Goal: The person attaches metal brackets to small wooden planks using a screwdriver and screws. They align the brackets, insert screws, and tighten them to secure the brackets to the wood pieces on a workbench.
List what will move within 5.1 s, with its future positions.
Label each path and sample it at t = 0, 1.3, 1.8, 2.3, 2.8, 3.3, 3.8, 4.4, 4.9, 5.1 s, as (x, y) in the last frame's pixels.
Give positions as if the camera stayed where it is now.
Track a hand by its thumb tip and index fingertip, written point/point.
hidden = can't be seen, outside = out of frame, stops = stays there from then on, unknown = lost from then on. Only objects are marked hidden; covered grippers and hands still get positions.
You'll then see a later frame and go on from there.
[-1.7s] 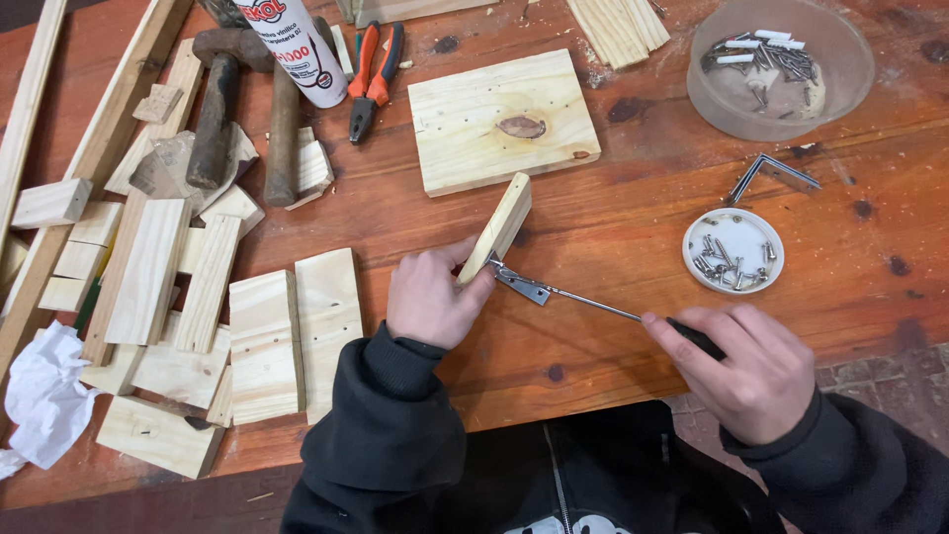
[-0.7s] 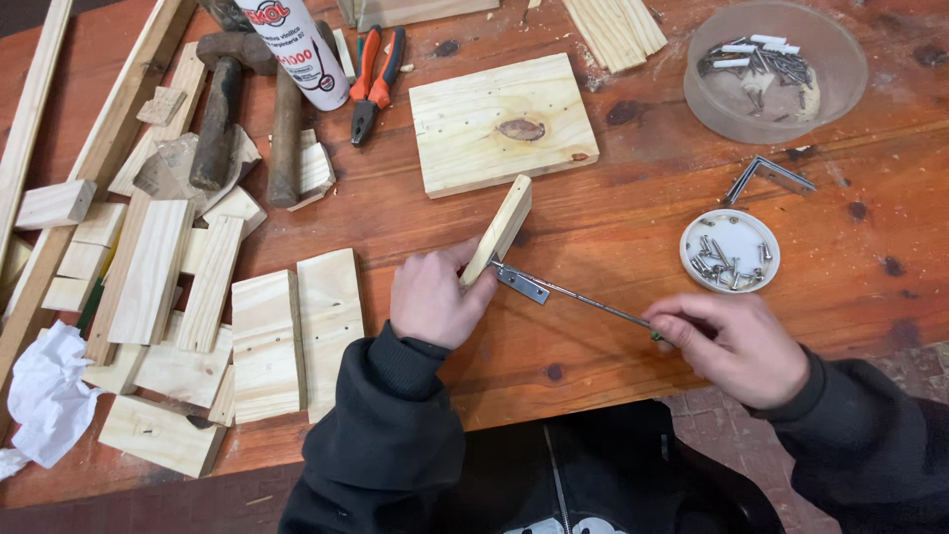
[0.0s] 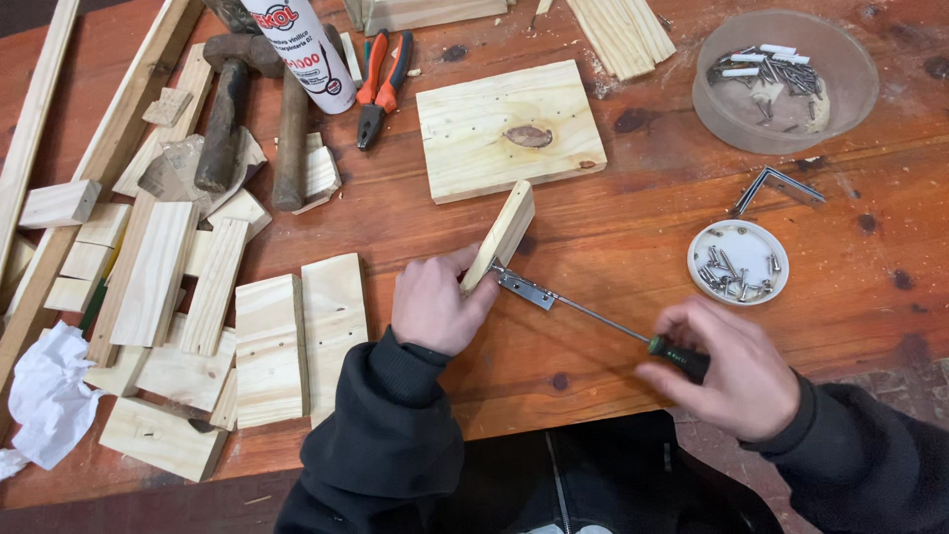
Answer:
screwdriver with black and green handle: (652, 344) (667, 325) (670, 330) (663, 330) (650, 339) (649, 333) (638, 335) (648, 331) (634, 341) (646, 352)
left hand: (491, 276)/(493, 272) (493, 280)/(490, 279) (491, 279)/(494, 275) (491, 280)/(499, 270) (492, 279)/(494, 274) (495, 283)/(504, 264) (495, 284)/(508, 252) (493, 284)/(510, 263) (495, 287)/(505, 271) (494, 283)/(493, 289)
right hand: (636, 381)/(650, 336) (670, 331)/(684, 323) (684, 329)/(686, 333) (666, 337)/(675, 322) (656, 346)/(642, 366) (680, 345)/(644, 325) (643, 354)/(630, 318) (641, 359)/(617, 327) (647, 363)/(628, 324) (652, 355)/(618, 339)

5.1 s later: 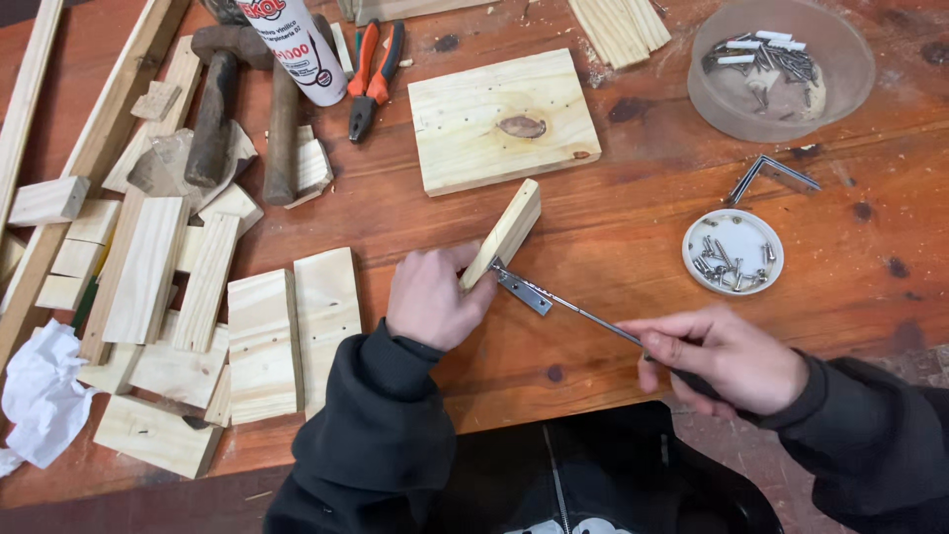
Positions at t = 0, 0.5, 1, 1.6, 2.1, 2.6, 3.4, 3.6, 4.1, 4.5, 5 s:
screwdriver with black and green handle: (641, 341) (625, 337) (634, 316) (636, 340) (630, 329) (638, 341) (636, 336) (663, 335) (653, 243) (666, 247) (666, 247)
narrow wooden plank: (503, 234) (509, 237) (504, 238) (507, 239) (503, 233) (502, 231) (509, 234) (504, 231) (511, 265) (521, 270) (549, 292)
metal L-bracket: (522, 291) (527, 291) (524, 289) (526, 290) (524, 289) (522, 285) (524, 289) (520, 286) (534, 293) (544, 302) (562, 333)
left hand: (487, 274)/(486, 280) (492, 278)/(487, 279) (491, 277)/(497, 263) (494, 276)/(486, 271) (488, 272)/(487, 273) (485, 274)/(484, 276) (498, 279)/(484, 277) (494, 275)/(495, 254) (505, 279)/(514, 253) (512, 282)/(526, 267) (539, 311)/(534, 277)
right hand: (646, 345)/(613, 329) (636, 360)/(618, 315) (631, 337)/(635, 295) (644, 350)/(607, 323) (627, 348)/(601, 311) (626, 360)/(594, 314) (638, 351)/(603, 321) (650, 353)/(624, 313) (663, 291)/(648, 244) (641, 291)/(645, 243) (560, 307)/(562, 286)

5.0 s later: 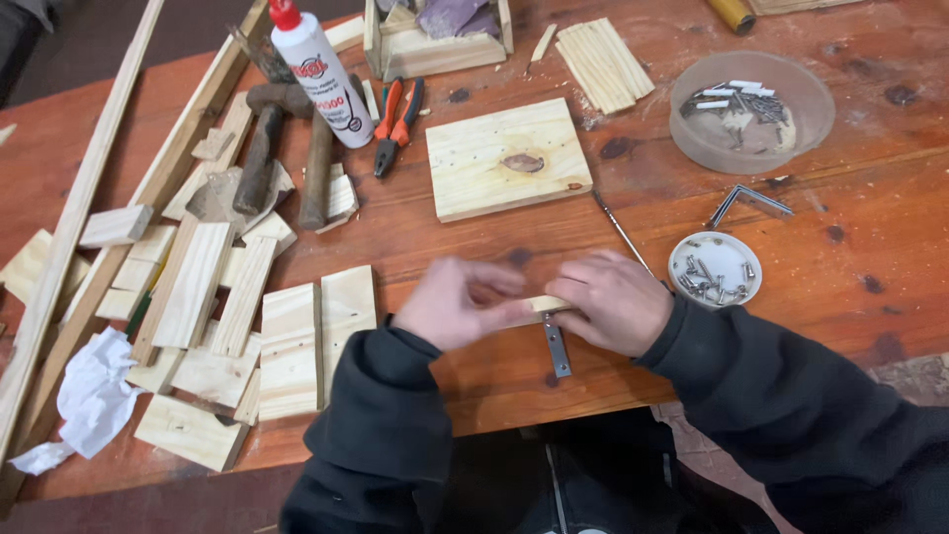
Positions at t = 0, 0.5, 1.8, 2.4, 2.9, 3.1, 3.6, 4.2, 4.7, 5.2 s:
narrow wooden plank: (543, 306) (666, 301) (508, 227) (500, 230) (499, 231) (501, 232) (500, 234) (500, 231) (508, 222) (508, 222)
metal L-bracket: (555, 343) (663, 343) (519, 262) stops
wide wooden board with a knot: (507, 159) (509, 159) (525, 292) stops
left hand: (531, 319)/(529, 291) (544, 225)/(517, 179) (541, 350)/(515, 305) (521, 318)/(513, 277) (520, 310)/(509, 272) (521, 310)/(510, 274) (517, 302)/(512, 270) (521, 311)/(513, 272) (525, 311)/(515, 272) (530, 322)/(526, 274)
right hand: (554, 322)/(556, 302) (691, 318)/(693, 292) (521, 234)/(518, 213) (513, 239)/(515, 216) (510, 240)/(507, 217) (510, 241)/(494, 216) (510, 245)/(501, 220) (513, 240)/(499, 212) (626, 262)/(619, 218) (730, 278)/(734, 250)

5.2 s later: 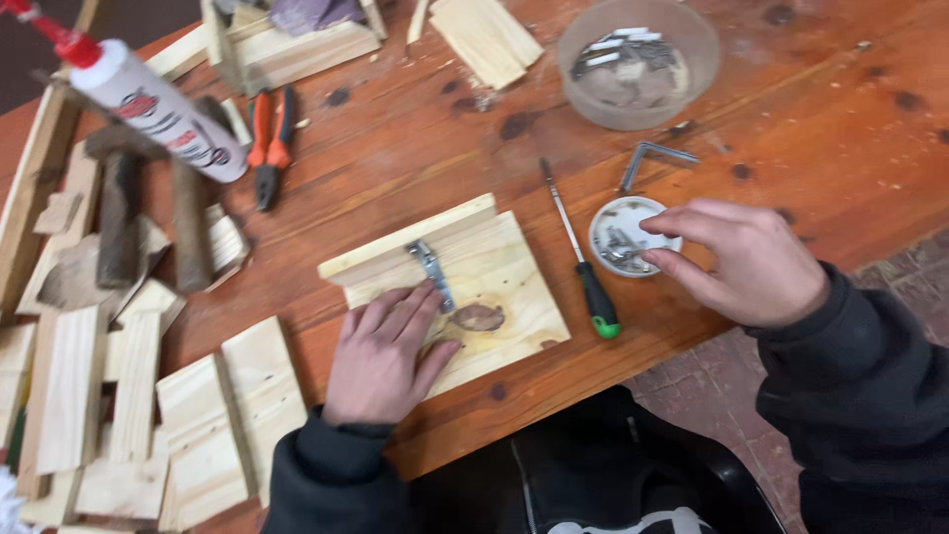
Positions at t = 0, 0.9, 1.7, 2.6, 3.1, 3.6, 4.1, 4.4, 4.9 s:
small metal screw: hidden hidden (496, 264) (408, 277) (415, 276) stops
left hand: (459, 345)/(443, 293) (667, 322)/(618, 249) (452, 321)/(429, 309) (477, 370)/(428, 299) (477, 370)/(433, 303) (477, 365)/(433, 301) (474, 357)/(432, 299) stops
right hand: (649, 254)/(648, 222) (616, 237)/(627, 242) (502, 261)/(496, 259) (437, 268)/(435, 270) (443, 270)/(437, 274) (441, 270)/(428, 269) (439, 273)/(435, 265) stops

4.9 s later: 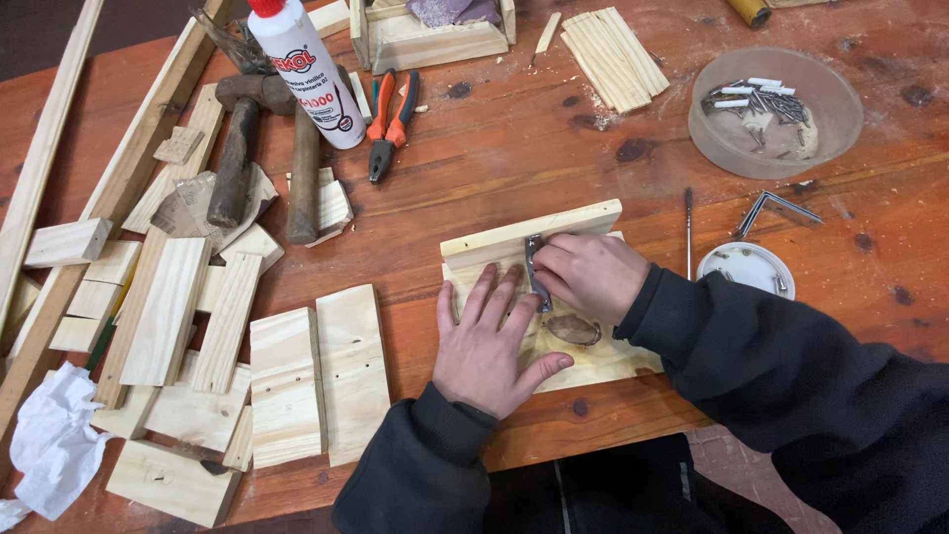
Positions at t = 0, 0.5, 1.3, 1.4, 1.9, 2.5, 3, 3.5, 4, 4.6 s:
screwdriver with black and green handle: (690, 270) (690, 281) (710, 234) (648, 207) (569, 180) (562, 188) (564, 193) (568, 183) (571, 213) (567, 223)
left hand: (572, 361)/(538, 300) (570, 358)/(537, 299) (528, 260)/(533, 254) (515, 275)/(530, 265) (529, 288)/(523, 278) (529, 287)/(522, 283) (531, 287)/(521, 281) (530, 287)/(519, 284) (527, 285)/(520, 283) (541, 268)/(536, 248)
right hand: (537, 272)/(542, 269) (683, 318)/(678, 323) (697, 231)/(761, 147) (662, 181)/(717, 79) (579, 136)/(586, 46) (567, 152)/(572, 71) (564, 163)/(572, 76) (545, 177)/(580, 88) (583, 190)/(585, 133) (540, 223)/(565, 167)

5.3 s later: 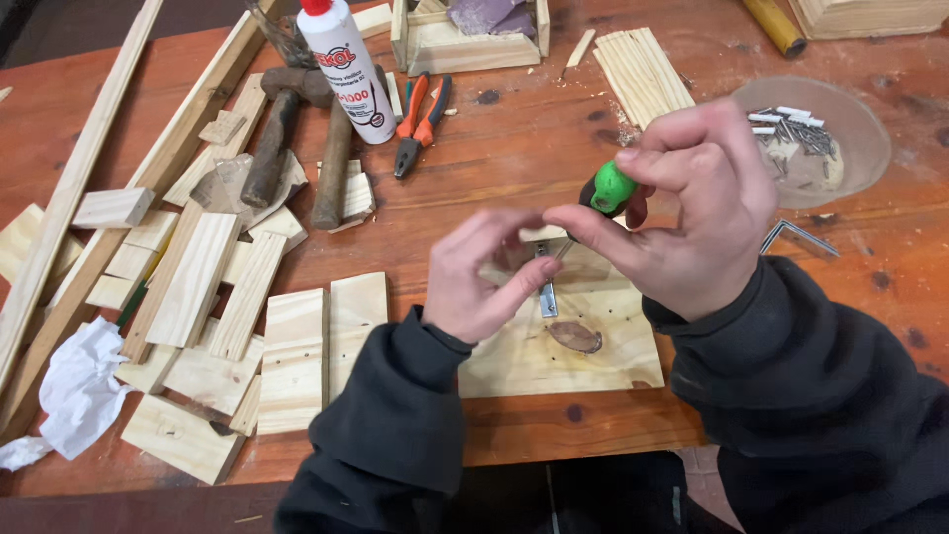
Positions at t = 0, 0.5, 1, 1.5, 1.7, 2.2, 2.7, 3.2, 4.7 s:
screwdriver with black and green handle: (584, 217) (555, 214) (560, 213) (576, 218) (574, 230) (573, 224) (582, 210) (583, 227) (582, 208)
left hand: (553, 257)/(548, 224) (555, 219)/(554, 212) (567, 231)/(559, 214) (580, 248)/(568, 217) (569, 247)/(577, 219) (570, 239)/(576, 211) (579, 233)/(577, 213) (589, 256)/(573, 239) (581, 239)/(571, 212)
right hand: (545, 220)/(634, 165) (580, 213)/(562, 171) (548, 203)/(596, 139) (546, 219)/(622, 164) (580, 233)/(567, 184) (582, 202)/(574, 144) (556, 207)/(614, 139) (542, 200)/(624, 204) (558, 213)/(590, 138)

